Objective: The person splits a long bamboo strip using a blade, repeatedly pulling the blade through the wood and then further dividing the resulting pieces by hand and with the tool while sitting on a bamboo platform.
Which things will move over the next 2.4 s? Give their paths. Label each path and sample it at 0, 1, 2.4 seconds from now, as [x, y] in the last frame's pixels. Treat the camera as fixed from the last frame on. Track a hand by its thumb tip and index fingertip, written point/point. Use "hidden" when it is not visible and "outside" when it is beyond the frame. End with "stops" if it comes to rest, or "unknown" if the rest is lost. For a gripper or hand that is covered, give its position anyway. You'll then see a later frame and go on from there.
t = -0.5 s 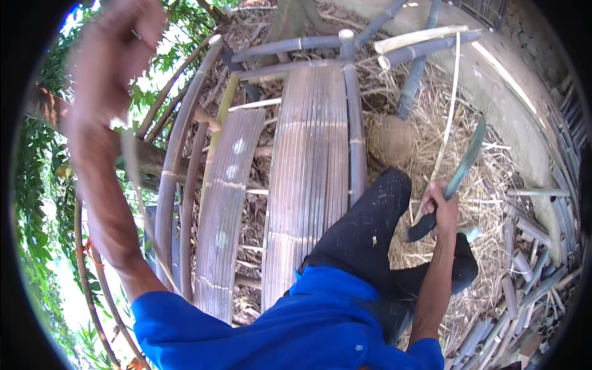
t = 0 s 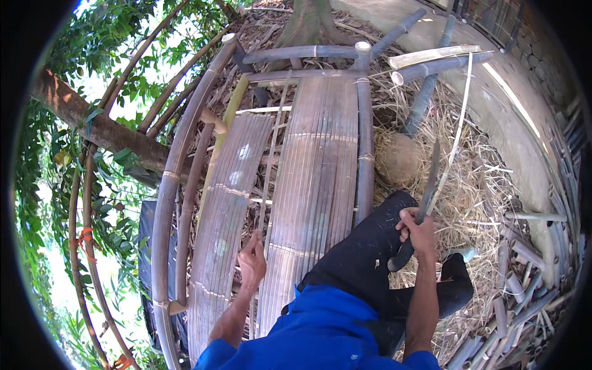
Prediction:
machete with dark handle: [425, 203] [435, 214] [449, 170]
long pale bamboo strip: [456, 139] [454, 145] [445, 165]
left hand: [257, 241]/[253, 231] [261, 226]/[262, 230] [392, 201]/[396, 197]
right hand: [403, 211]/[402, 214] [419, 214]/[417, 213] [441, 167]/[448, 175]

